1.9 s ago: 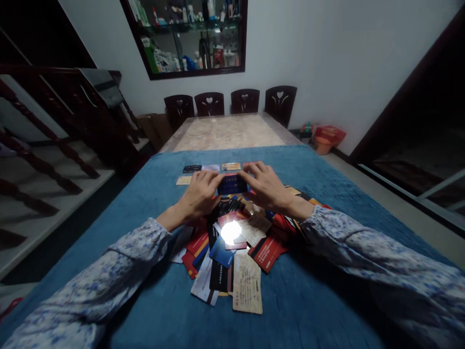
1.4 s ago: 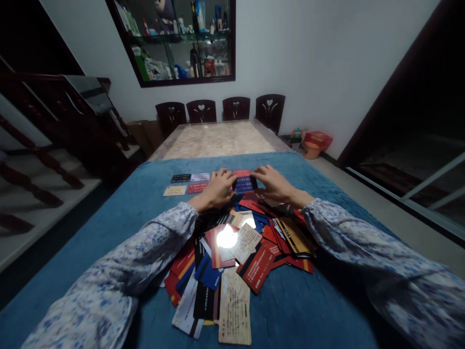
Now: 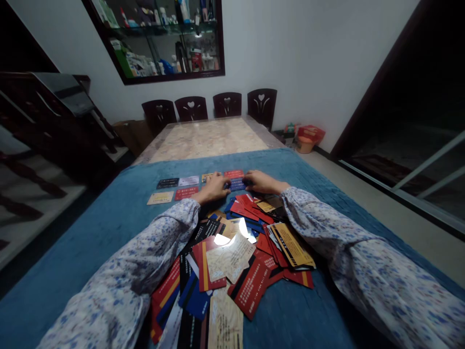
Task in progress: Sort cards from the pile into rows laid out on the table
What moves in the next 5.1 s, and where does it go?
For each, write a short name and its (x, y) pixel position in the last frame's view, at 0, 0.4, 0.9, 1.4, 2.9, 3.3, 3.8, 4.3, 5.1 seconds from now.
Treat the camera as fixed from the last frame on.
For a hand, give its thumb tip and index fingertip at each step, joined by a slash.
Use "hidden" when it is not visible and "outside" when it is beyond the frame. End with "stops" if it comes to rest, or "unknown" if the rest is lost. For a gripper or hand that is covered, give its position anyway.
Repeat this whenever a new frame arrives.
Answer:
yellow card: (265, 206) (265, 206) (265, 206) (265, 206) (273, 206) (273, 207) (274, 208) (270, 200) (269, 198)
left hand: (229, 192)/(231, 185) (229, 192)/(232, 188) (229, 191)/(232, 190) (229, 189)/(232, 189) (271, 215)/(268, 215) (271, 215)/(266, 217) (274, 215)/(268, 218) (260, 205)/(267, 208) (252, 202)/(260, 202)
right hand: (247, 189)/(243, 184) (246, 189)/(242, 184) (246, 188)/(243, 184) (251, 186)/(246, 182) (273, 210)/(269, 208) (273, 213)/(268, 210) (275, 216)/(271, 213) (280, 204)/(271, 203) (282, 204)/(276, 200)

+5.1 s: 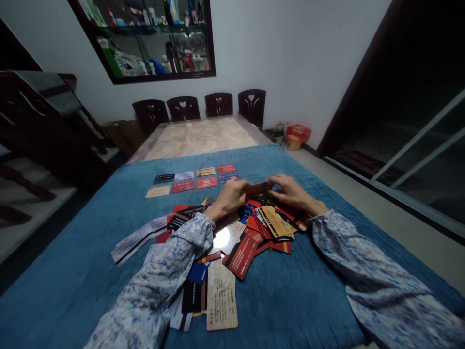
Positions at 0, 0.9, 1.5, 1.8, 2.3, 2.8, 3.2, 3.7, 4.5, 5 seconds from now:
yellow card: (258, 188) (256, 190) (252, 187) (251, 187) (251, 188) (251, 184) (245, 179) (218, 169) (204, 167) (203, 167)
left hand: (243, 192)/(250, 191) (245, 185)/(252, 182) (242, 190)/(250, 186) (241, 189)/(249, 185) (238, 191)/(248, 183) (240, 190)/(247, 179) (233, 188)/(239, 175) (211, 180)/(216, 170) (200, 179)/(201, 176) (199, 179)/(200, 176)
right hand: (269, 191)/(264, 189) (260, 180)/(256, 177) (257, 186)/(254, 184) (260, 188)/(254, 184) (261, 192)/(252, 179) (262, 189)/(255, 175) (253, 186)/(250, 172) (232, 178)/(227, 167) (216, 176)/(215, 172) (214, 177)/(214, 174)

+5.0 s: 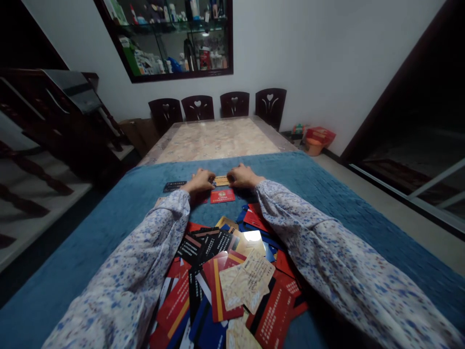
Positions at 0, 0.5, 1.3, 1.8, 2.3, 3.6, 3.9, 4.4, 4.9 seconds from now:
black card: (290, 218) (290, 218) (290, 218) (290, 218) (290, 218) (286, 216) (285, 216) (284, 214) (280, 212)
left hand: (213, 188)/(214, 184) (213, 188)/(215, 184) (213, 186)/(216, 182) (223, 178)/(225, 174) (245, 190)/(250, 184) (279, 226)/(277, 225) (277, 224)/(276, 228) (271, 214)/(274, 219) (262, 207)/(276, 205)
right hand: (230, 186)/(230, 183) (230, 186)/(228, 183) (230, 184)/(227, 178) (251, 174)/(246, 175) (277, 188)/(273, 190) (291, 217)/(283, 214) (290, 221)/(283, 217) (295, 215)/(282, 214) (292, 210)/(281, 203)

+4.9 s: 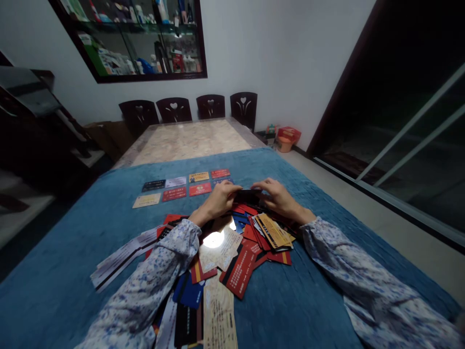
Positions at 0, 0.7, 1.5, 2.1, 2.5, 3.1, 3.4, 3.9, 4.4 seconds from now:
black card: (246, 196) (247, 194) (243, 187) (210, 186) (184, 185) (158, 186) (152, 186) stops
left hand: (234, 195)/(245, 192) (233, 202)/(246, 187) (230, 196)/(238, 181) (201, 194)/(207, 177) (178, 195)/(183, 180) (153, 195)/(160, 183) (146, 195)/(153, 184) stops
right hand: (257, 194)/(249, 190) (257, 198)/(248, 188) (248, 194)/(246, 180) (222, 191)/(215, 177) (198, 190)/(194, 179) (172, 192)/(172, 182) (165, 191)/(166, 183) (163, 192)/(164, 184) (164, 192)/(165, 186)

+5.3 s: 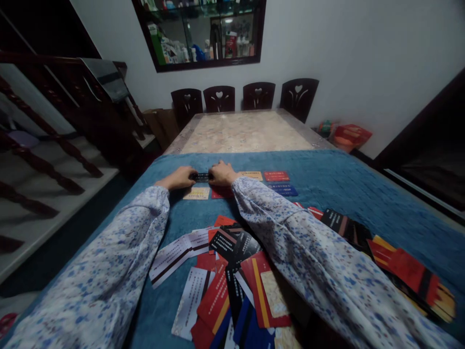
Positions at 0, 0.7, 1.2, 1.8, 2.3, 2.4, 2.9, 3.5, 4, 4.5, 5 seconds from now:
red card: hidden hidden hidden (294, 209) (294, 209) (294, 209) (281, 213) (279, 214) (283, 212) (282, 207) (283, 204)
left hand: (194, 182)/(200, 177) (199, 177)/(203, 171) (222, 182)/(228, 176) (263, 200)/(272, 193) (292, 213)/(294, 213) (291, 214)/(295, 212) (269, 215)/(275, 217) (268, 213)/(269, 220) (263, 209)/(272, 215) (258, 205)/(270, 209) (261, 207)/(273, 209)
right hand: (209, 182)/(210, 178) (229, 169)/(227, 167) (259, 173)/(257, 176) (298, 196)/(295, 197) (298, 211)/(297, 212) (298, 212)/(296, 213) (285, 221)/(286, 215) (283, 222)/(284, 219) (298, 216)/(284, 213) (297, 211)/(289, 211) (298, 209)/(289, 209)

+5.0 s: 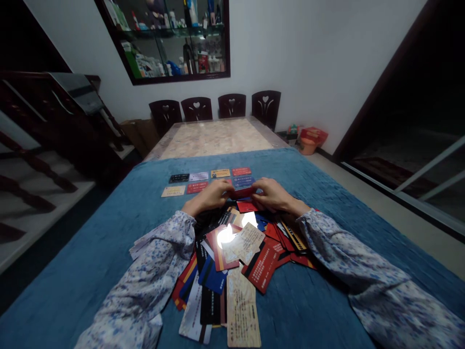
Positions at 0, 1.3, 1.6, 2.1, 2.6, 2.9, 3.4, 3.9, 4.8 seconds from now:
red card: (243, 192) (243, 191) (243, 193) (245, 190) (244, 185) (242, 179) (227, 177) (222, 180) (222, 184)
left hand: (225, 196)/(235, 197) (238, 193)/(242, 194) (231, 195)/(242, 187) (232, 198)/(240, 186) (231, 196)/(239, 180) (228, 190)/(236, 176) (215, 185)/(222, 172) (213, 189)/(216, 178) (212, 191)/(216, 185)
right hand: (253, 195)/(249, 196) (244, 190)/(246, 189) (251, 191)/(247, 186) (253, 197)/(246, 183) (251, 192)/(247, 177) (250, 186)/(247, 175) (236, 181)/(232, 170) (229, 185)/(227, 178) (230, 189)/(229, 184)

